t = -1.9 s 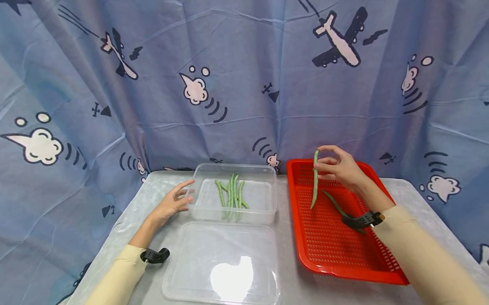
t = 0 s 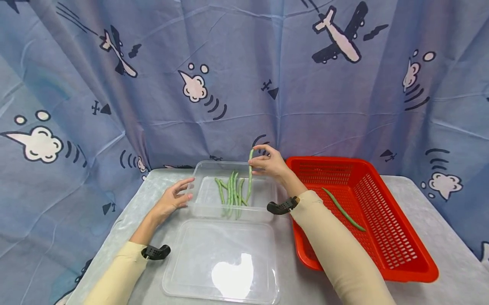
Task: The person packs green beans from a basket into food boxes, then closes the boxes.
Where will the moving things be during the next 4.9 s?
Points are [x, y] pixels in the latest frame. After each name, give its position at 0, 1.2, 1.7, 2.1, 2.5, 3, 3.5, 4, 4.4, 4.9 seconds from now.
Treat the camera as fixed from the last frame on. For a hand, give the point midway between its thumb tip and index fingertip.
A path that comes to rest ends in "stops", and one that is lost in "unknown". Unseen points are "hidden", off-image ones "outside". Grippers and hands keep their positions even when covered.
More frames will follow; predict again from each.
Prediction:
green bean: [251, 176] [235, 187] [237, 194] stops
green bean: [342, 211] [342, 211] [342, 211] [342, 211] [342, 211] [342, 211] [342, 211] [342, 211] [353, 217] [354, 215]
right hand: [260, 155] [245, 170] [249, 167] [262, 160] [297, 150] [325, 161] [334, 180] [336, 189] [334, 194] [333, 190]

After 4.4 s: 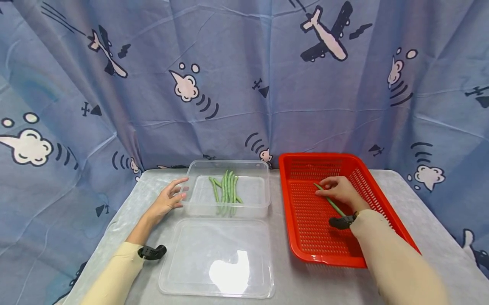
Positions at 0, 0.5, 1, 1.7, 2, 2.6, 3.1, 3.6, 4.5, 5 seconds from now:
green bean: [334, 205] [333, 202] [325, 198] [317, 181] [311, 170] [293, 161] [288, 151] [271, 145] [229, 162] [219, 171]
right hand: [325, 189] [324, 185] [321, 181] [327, 166] [329, 157] [314, 144] [310, 133] [290, 127] [247, 144] [236, 153]

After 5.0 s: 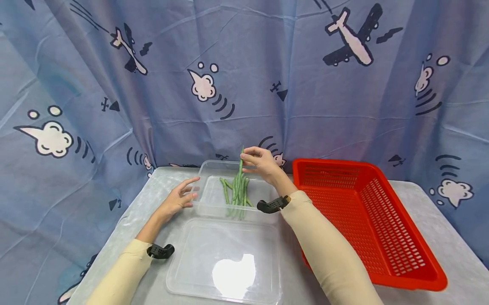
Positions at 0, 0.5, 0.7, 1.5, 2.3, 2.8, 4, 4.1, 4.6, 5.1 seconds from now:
green bean: [240, 175] [234, 187] [232, 191] [225, 199] stops
left hand: [206, 186] [207, 186] [207, 186] [207, 186] [206, 186] [207, 186] [201, 194] [201, 197] [200, 209] [199, 218]
right hand: [250, 155] [242, 167] [242, 170] [238, 164] [216, 170] [205, 196] [232, 223] [235, 224] [254, 223] [266, 225]

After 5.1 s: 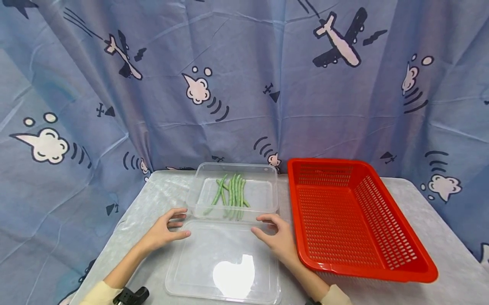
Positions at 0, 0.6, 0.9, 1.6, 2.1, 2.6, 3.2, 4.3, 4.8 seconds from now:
clear plastic lid: [225, 260] [225, 260] [225, 260] [225, 260] [224, 260] [221, 261] [220, 260] [206, 255] [193, 243]
left hand: [197, 220] [197, 224] [197, 225] [196, 228] [197, 231] [195, 229] [194, 225] [179, 218] [163, 209]
right hand: [262, 224] [269, 226] [271, 228] [272, 231] [271, 234] [271, 231] [269, 228] [257, 222] [243, 207]

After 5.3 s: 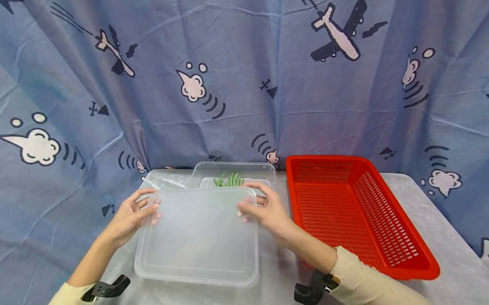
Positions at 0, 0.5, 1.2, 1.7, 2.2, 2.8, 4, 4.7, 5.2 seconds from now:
clear plastic lid: [199, 234] [219, 233] [228, 220] [230, 210] [230, 194] [230, 183] [234, 185] [233, 181] [235, 185]
left hand: [166, 199] [185, 196] [186, 184] [186, 178] [181, 179] [180, 180] [189, 184] [188, 182] [197, 188]
right hand: [248, 196] [272, 197] [287, 188] [292, 183] [298, 174] [296, 178] [296, 179] [293, 181] [293, 182]

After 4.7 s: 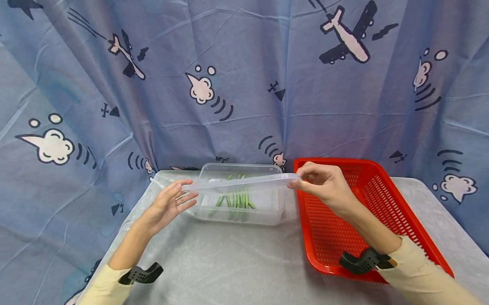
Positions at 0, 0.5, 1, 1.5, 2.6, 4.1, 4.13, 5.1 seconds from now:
clear plastic lid: [241, 182] [242, 186] [243, 189] [244, 184] [227, 181] [220, 190] [221, 190] [230, 189]
left hand: [196, 183] [204, 189] [207, 189] [202, 187] [189, 182] [185, 189] [185, 189] [195, 189]
right hand: [302, 183] [301, 184] [303, 184] [302, 180] [283, 180] [273, 190] [273, 190] [278, 188]

